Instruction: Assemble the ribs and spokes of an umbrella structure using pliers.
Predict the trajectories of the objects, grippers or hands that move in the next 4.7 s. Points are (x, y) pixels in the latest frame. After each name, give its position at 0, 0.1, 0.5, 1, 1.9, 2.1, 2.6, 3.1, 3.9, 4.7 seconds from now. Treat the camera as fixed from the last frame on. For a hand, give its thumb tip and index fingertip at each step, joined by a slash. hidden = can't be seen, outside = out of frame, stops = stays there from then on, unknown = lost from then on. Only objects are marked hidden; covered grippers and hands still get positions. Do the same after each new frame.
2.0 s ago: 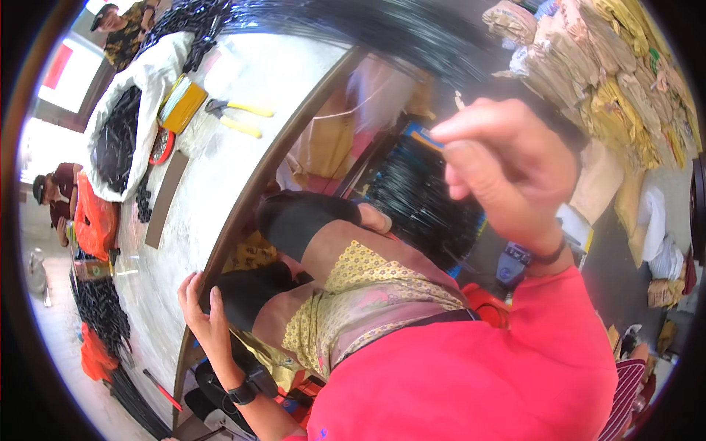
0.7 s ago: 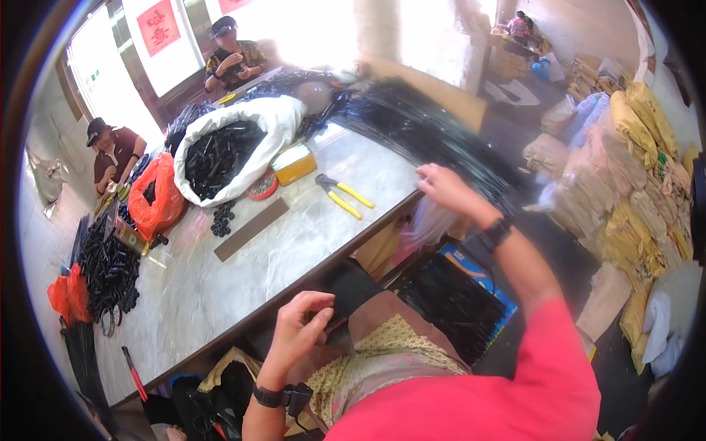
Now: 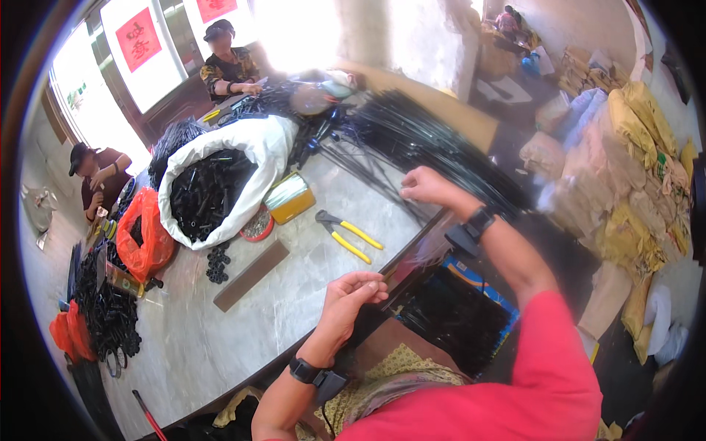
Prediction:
bundle of black umbrella ribs: (375, 182) (385, 208) (385, 219) (385, 224) (390, 227) (393, 228) (391, 226) (360, 225) (327, 260) (371, 273)
left hand: (376, 285)/(381, 277) (389, 279)/(391, 270) (412, 258)/(417, 255) (415, 261)/(421, 261) (417, 253)/(421, 249) (415, 249)/(421, 245) (407, 234)/(418, 238) (366, 238)/(378, 242) (338, 294)/(348, 292) (378, 296)/(389, 294)
right hand: (403, 192)/(408, 187) (407, 192)/(413, 187) (400, 220)/(398, 222) (418, 195)/(425, 191) (410, 186)/(418, 186) (407, 187)/(416, 189) (392, 202)/(400, 206) (398, 180)/(391, 169) (393, 206)/(395, 204) (374, 243)/(379, 250)

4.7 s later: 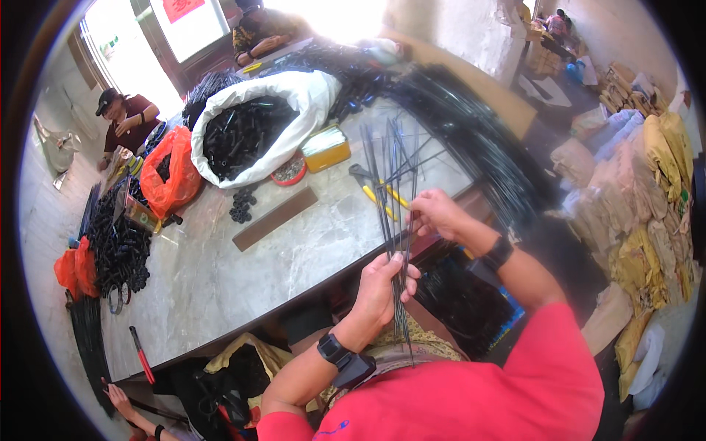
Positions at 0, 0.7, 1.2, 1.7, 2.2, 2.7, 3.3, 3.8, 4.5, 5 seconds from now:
bundle of black umbrella ribs: (396, 232) (402, 235) (402, 229) (370, 176) (238, 225) (183, 253) (201, 249) (234, 219) (234, 219) (237, 228)
left hand: (400, 254)/(410, 255) (399, 247)/(412, 248) (401, 247)/(417, 247) (365, 261)/(374, 255) (261, 301)/(294, 298) (222, 326)/(238, 314) (246, 324)/(263, 311) (258, 292)/(284, 285) (251, 292)/(270, 279) (253, 290)/(273, 284)
right hand: (404, 203)/(408, 211) (396, 207)/(400, 216) (388, 213)/(391, 221) (371, 165)/(355, 161) (228, 247)/(222, 255) (184, 292)/(178, 278) (213, 282)/(222, 286) (224, 250)/(225, 252) (227, 239)/(228, 237) (230, 236)/(226, 233)

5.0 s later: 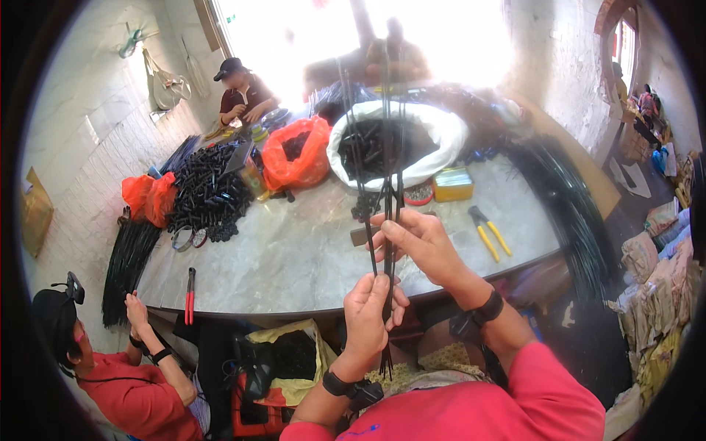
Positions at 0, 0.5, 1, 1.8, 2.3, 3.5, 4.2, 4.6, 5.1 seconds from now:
bundle of black umbrella ribs: (388, 220) (391, 213) (393, 219) (389, 232) (333, 230) (386, 234) (390, 235) (397, 231) (405, 235)
left hand: (380, 276)/(395, 278) (385, 281)/(401, 284) (391, 283)/(406, 286) (379, 285)/(390, 284) (338, 268)/(350, 273) (385, 278)/(398, 277) (392, 289)/(405, 291) (400, 295)/(414, 293) (406, 303)/(414, 284)
right hand: (387, 224)/(375, 222) (385, 232)/(370, 223) (393, 234)/(375, 230) (396, 238)/(392, 249) (482, 193)/(469, 200) (395, 238)/(380, 241) (391, 241)/(370, 239) (398, 241)/(373, 235) (402, 254)/(381, 243)

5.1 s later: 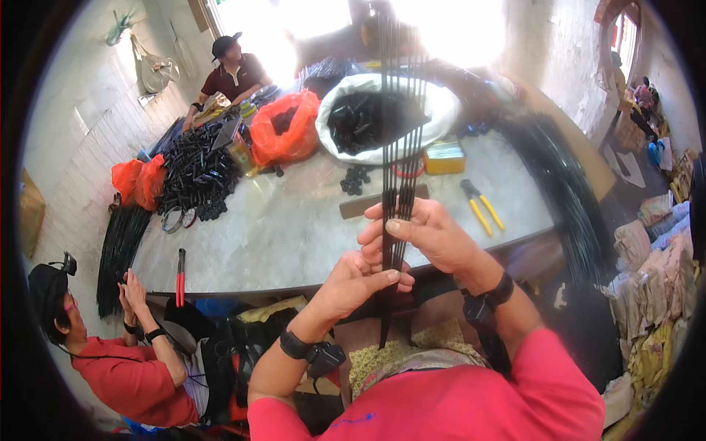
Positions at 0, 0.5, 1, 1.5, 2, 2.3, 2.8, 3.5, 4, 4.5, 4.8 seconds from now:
bundle of black umbrella ribs: (396, 204) (419, 246) (405, 237) (395, 255) (396, 259) (393, 253) (394, 245) (391, 243) (393, 237) (392, 251) (392, 251)
left hand: (397, 275)/(405, 256) (409, 292)/(417, 288) (405, 295)/(410, 291) (399, 295)/(405, 291) (395, 295)/(398, 288) (376, 297)/(375, 289) (394, 243)/(400, 220) (397, 242)/(407, 233) (387, 256)/(394, 248) (377, 261)/(384, 255) (377, 256)/(381, 251)
right hand: (393, 222)/(371, 211) (428, 205)/(391, 221) (398, 162)/(387, 171) (407, 266)/(395, 235) (386, 281)/(386, 274) (385, 280)/(385, 272) (383, 281)/(389, 272) (381, 281)/(380, 268) (394, 260)/(390, 256) (389, 228)/(388, 224) (376, 230)/(379, 224)

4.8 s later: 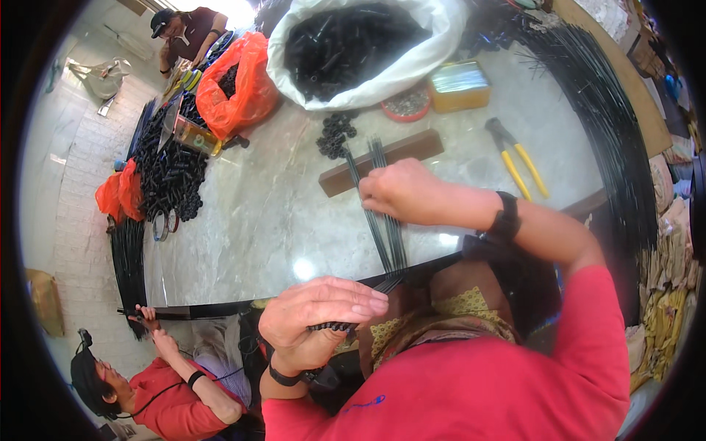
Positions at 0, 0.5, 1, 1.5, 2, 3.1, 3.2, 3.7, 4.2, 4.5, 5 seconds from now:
bundle of black umbrella ribs: (393, 262) (391, 261) (390, 254) (388, 244) (374, 256) (375, 261) (372, 262) (377, 267) (388, 276) (392, 272) (394, 274)
left hand: (364, 321)/(369, 311) (360, 314)/(364, 304) (369, 306)/(375, 296) (373, 294)/(378, 285) (377, 295)/(388, 286) (379, 298)/(388, 290) (378, 297)/(386, 289) (380, 297)/(385, 288) (390, 266)/(397, 255) (400, 250)/(406, 227) (399, 246)/(411, 227)
right hand: (371, 209)/(375, 199) (365, 194)/(373, 184) (367, 226)/(374, 209) (391, 182)/(394, 172) (443, 91)/(441, 89) (446, 87)/(443, 80) (436, 96)/(433, 88) (374, 227)/(367, 221) (378, 200)/(378, 194) (442, 185)/(428, 171) (453, 256)/(444, 244)

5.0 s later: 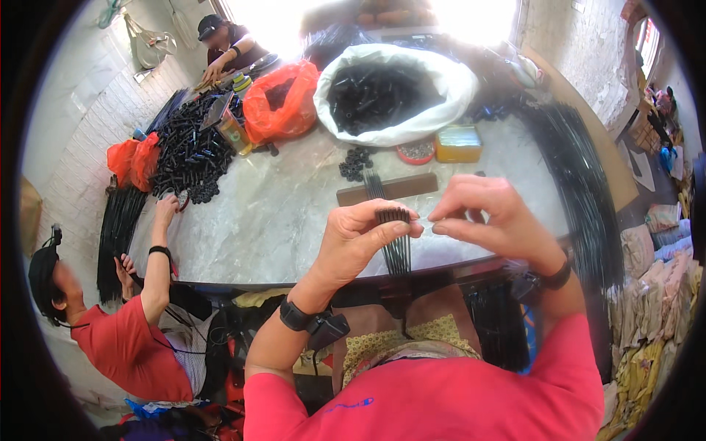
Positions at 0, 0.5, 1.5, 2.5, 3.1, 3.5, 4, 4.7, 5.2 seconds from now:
thin metal wire: (432, 220) (428, 219) (417, 211) (416, 211) (412, 208) (405, 210) (399, 211) (393, 215) (381, 226)
right hand: (441, 229)/(436, 220) (438, 223)/(435, 219) (427, 218)/(419, 208) (422, 215)/(407, 205) (422, 210)/(405, 205) (420, 216)/(408, 209) (413, 218)/(403, 207) (403, 231)/(402, 212) (395, 222)/(389, 198)

